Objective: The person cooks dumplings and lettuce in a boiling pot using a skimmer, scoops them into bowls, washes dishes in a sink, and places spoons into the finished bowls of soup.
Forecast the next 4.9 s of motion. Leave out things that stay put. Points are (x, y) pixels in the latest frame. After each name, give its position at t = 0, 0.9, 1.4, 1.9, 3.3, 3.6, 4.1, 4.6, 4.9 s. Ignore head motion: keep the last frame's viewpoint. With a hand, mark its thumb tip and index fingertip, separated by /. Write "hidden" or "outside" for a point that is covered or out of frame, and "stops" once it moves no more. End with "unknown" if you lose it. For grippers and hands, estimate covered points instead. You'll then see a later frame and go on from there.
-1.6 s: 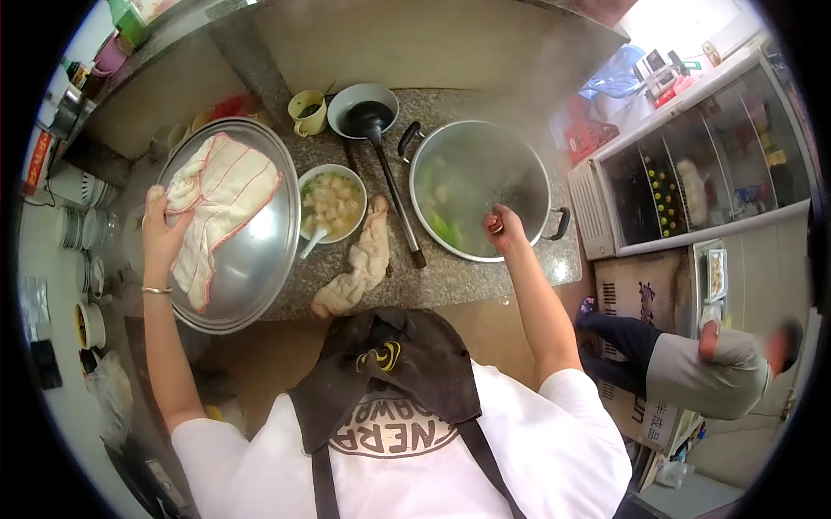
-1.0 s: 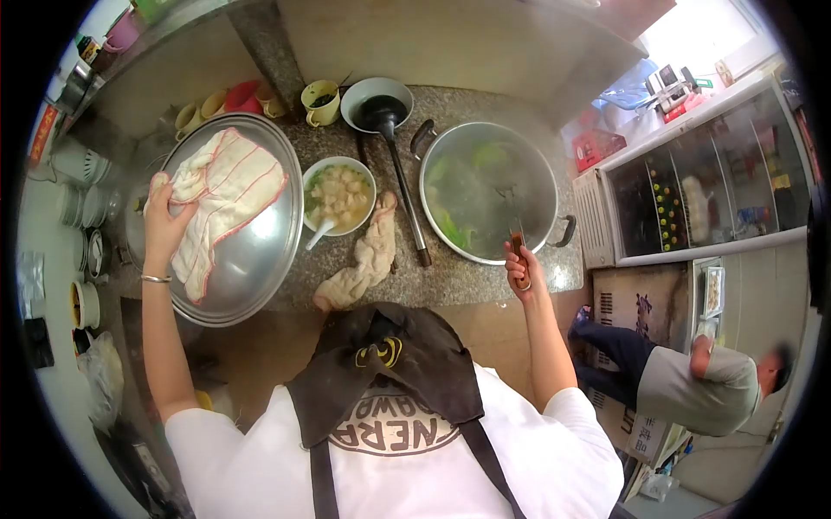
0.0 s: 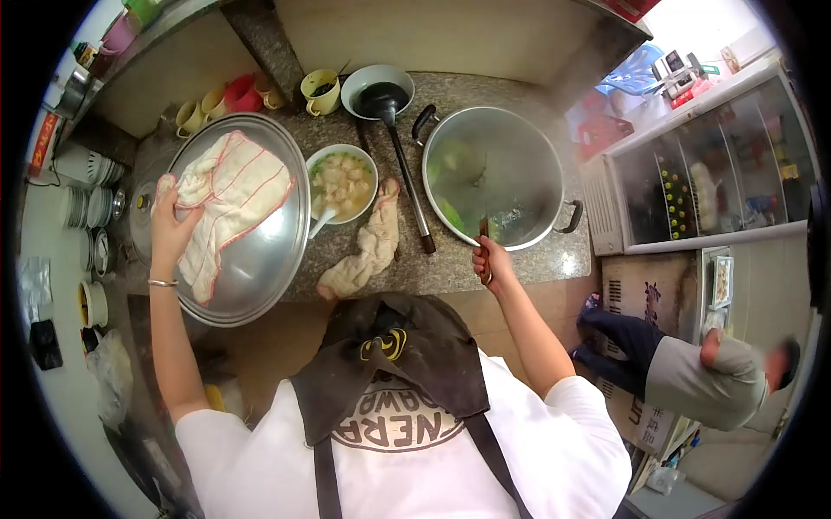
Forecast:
white cloth with red stripes: (230, 197) (229, 202) (237, 200) (234, 206) (232, 215) (232, 213) (226, 216) (230, 210) (231, 211)
wire skimmer with wooden handle: (480, 208) (498, 237) (501, 230) (536, 238) (487, 222) (467, 203) (476, 204) (464, 200) (471, 204)
left hand: (197, 207)/(187, 192) (196, 211)/(189, 196) (204, 209)/(196, 192) (201, 215)/(194, 194) (202, 224)/(191, 204) (203, 222)/(191, 201) (199, 222)/(188, 203) (204, 218)/(192, 197) (203, 216)/(192, 196)
right hand: (482, 237)/(477, 241) (523, 287)/(519, 292) (529, 272)/(510, 273) (556, 293)/(553, 298) (501, 245)/(488, 245) (474, 227)/(468, 233) (509, 240)/(486, 237) (484, 230)/(469, 233) (507, 242)/(482, 235)

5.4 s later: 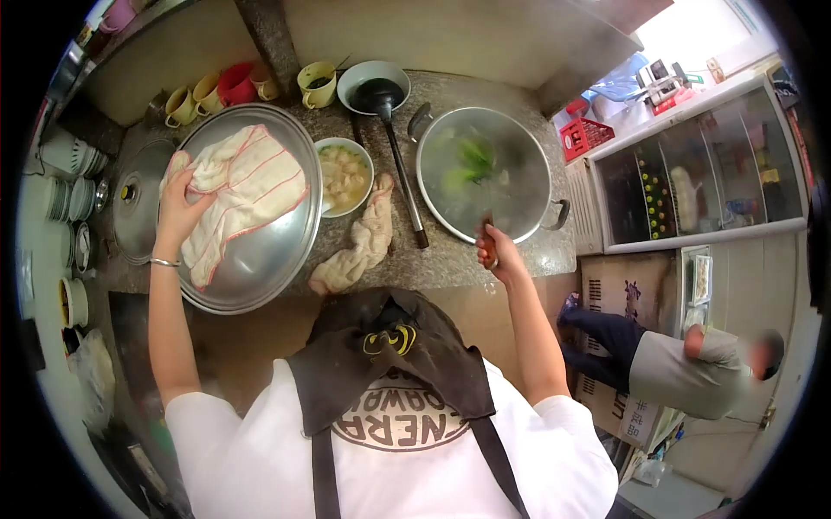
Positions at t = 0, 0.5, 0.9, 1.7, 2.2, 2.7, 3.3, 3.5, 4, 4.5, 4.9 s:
large steel pot lid: (247, 208) (246, 208) (248, 207) (250, 203) (241, 210) (239, 212) (232, 217) (230, 221) (218, 229) (209, 240) (208, 246)
white cloth with red stripes: (240, 189) (238, 191) (241, 186) (244, 182) (233, 190) (232, 192) (223, 199) (222, 203) (209, 212) (202, 222) (202, 227)
wire skimmer with wooden handle: (484, 202) (468, 202) (507, 210) (519, 219) (512, 219) (506, 219) (500, 216) (501, 215) (494, 200) (395, 206) (382, 189)
left hand: (209, 193)/(199, 171) (209, 195)/(199, 172) (212, 191)/(205, 171) (213, 188)/(205, 165) (204, 196)/(195, 174) (201, 198)/(190, 178) (195, 206)/(182, 185) (192, 210)/(180, 188) (187, 219)/(174, 201) (181, 232)/(168, 212) (180, 239)/(168, 218)
right hand: (489, 227)/(479, 231) (498, 230)/(476, 227) (529, 260)/(506, 253) (529, 286)/(510, 276) (516, 284)/(502, 274) (513, 284)/(498, 276) (511, 277)/(495, 270) (513, 276)/(498, 270) (510, 270)/(495, 264) (443, 279)/(432, 268) (433, 268)/(435, 238)

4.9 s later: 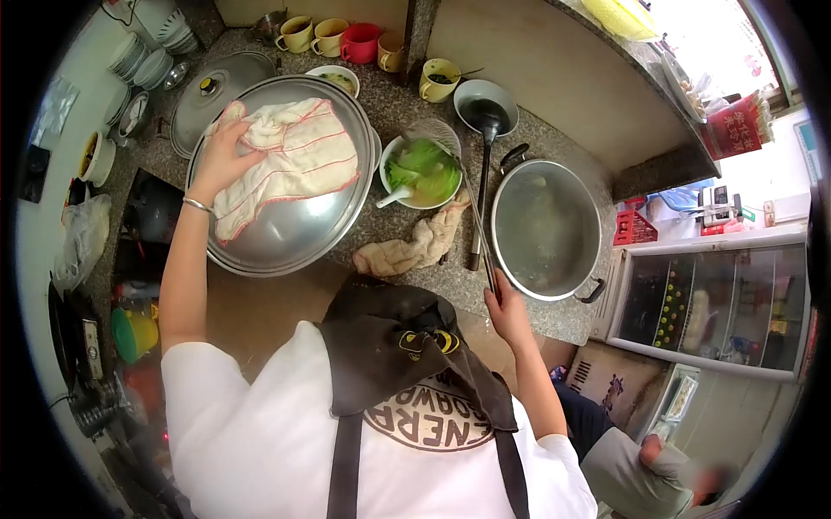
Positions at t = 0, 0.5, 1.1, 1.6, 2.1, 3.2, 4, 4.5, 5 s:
large steel pot lid: (283, 175) (288, 171) (299, 175) (310, 176) (330, 175) (319, 176) (328, 172) (312, 176) (303, 181)
white cloth with red stripes: (286, 154) (293, 151) (300, 153) (310, 154) (331, 155) (317, 157) (328, 153) (311, 158) (303, 160)
wire skimmer with wooden handle: (471, 204) (465, 196) (587, 268) (580, 284) (573, 269) (542, 276) (564, 262) (571, 270) (549, 276)
left hand: (259, 154)/(254, 127) (266, 150)/(263, 122) (263, 146)/(263, 119) (274, 144)/(279, 117) (294, 145)/(300, 120) (281, 149)/(284, 115) (293, 145)/(297, 115) (274, 153)/(276, 117) (263, 157)/(265, 121)
right hand: (487, 293)/(498, 268) (483, 284)/(493, 259) (560, 318)/(571, 310) (571, 343)/(581, 333) (560, 302)/(567, 300) (554, 299)/(547, 304) (561, 286)/(571, 270) (570, 287)/(576, 277) (548, 290)/(546, 294)

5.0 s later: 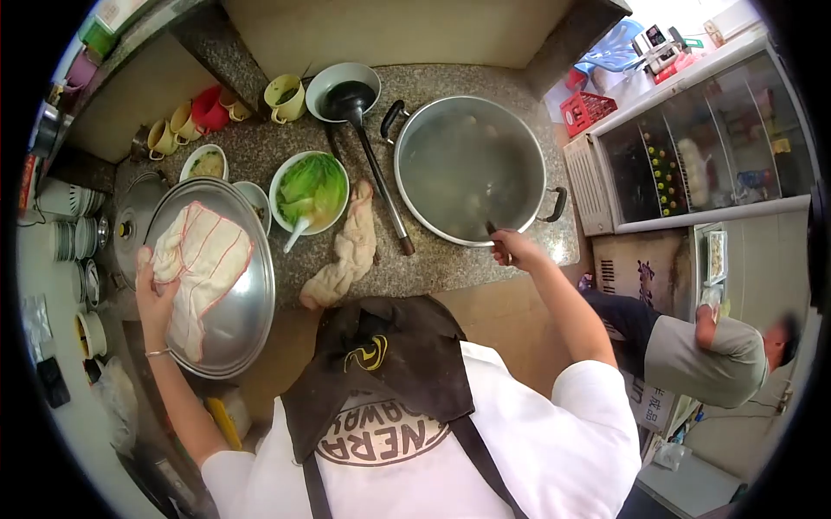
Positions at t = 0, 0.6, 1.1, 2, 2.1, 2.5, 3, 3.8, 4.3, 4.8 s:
white cloth with red stripes: (200, 262) (199, 262) (199, 260) (188, 270) (186, 273) (199, 264) (205, 257) (201, 276) stops
wire skimmer with wooden handle: (488, 221) (474, 217) (499, 200) (481, 180) (504, 187) (497, 227) (492, 219) (510, 179) (492, 179) (417, 144)
left hand: (171, 282)/(155, 255) (171, 280)/(157, 253) (170, 277)/(157, 255) (159, 290)/(145, 264) (158, 295)/(144, 269) (167, 282)/(156, 259) (173, 277)/(159, 245) (169, 293)/(154, 267) (170, 294)/(156, 267) (174, 289)/(163, 267)
right hand: (494, 235)/(495, 240) (497, 238)/(488, 238) (504, 255)/(509, 237) (481, 258)/(493, 229) (508, 271)/(516, 242) (522, 297)/(520, 271) (519, 287)/(513, 266) (492, 229)/(502, 211) (482, 233)/(491, 217) (421, 244)/(440, 206)

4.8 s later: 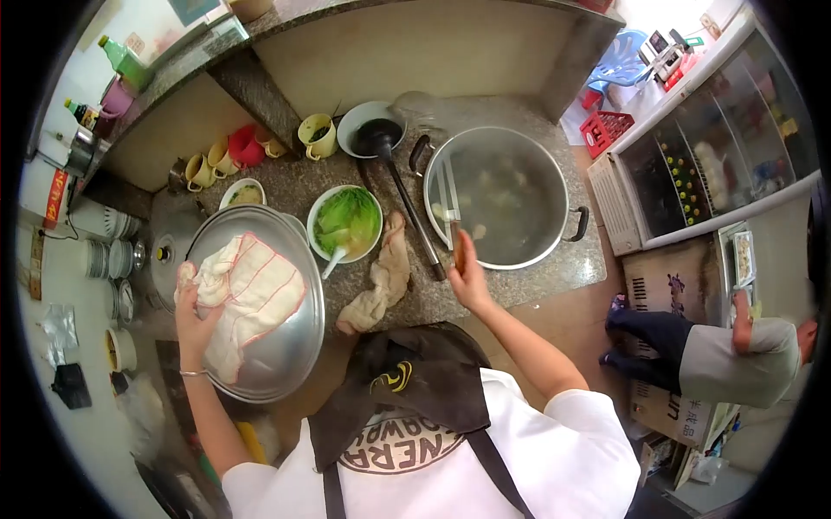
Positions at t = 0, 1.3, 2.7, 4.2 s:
large steel pot lid: (253, 302) (495, 199) (499, 194) (499, 194)
white cloth with red stripes: (245, 293) (518, 196) (511, 191) (511, 191)
wire skimmer with wooden handle: (443, 175) (385, 175) stops
white bowl of dumpling soup with spoon: (344, 223) (344, 223) (341, 223) (493, 282)
left hand: (218, 305)/(208, 284) (521, 187)/(519, 174) (320, 249)/(330, 247) (445, 280)/(456, 262)
right hand: (451, 267)/(467, 231) (525, 351)/(525, 345) (382, 210)/(381, 213) (543, 305)/(528, 282)

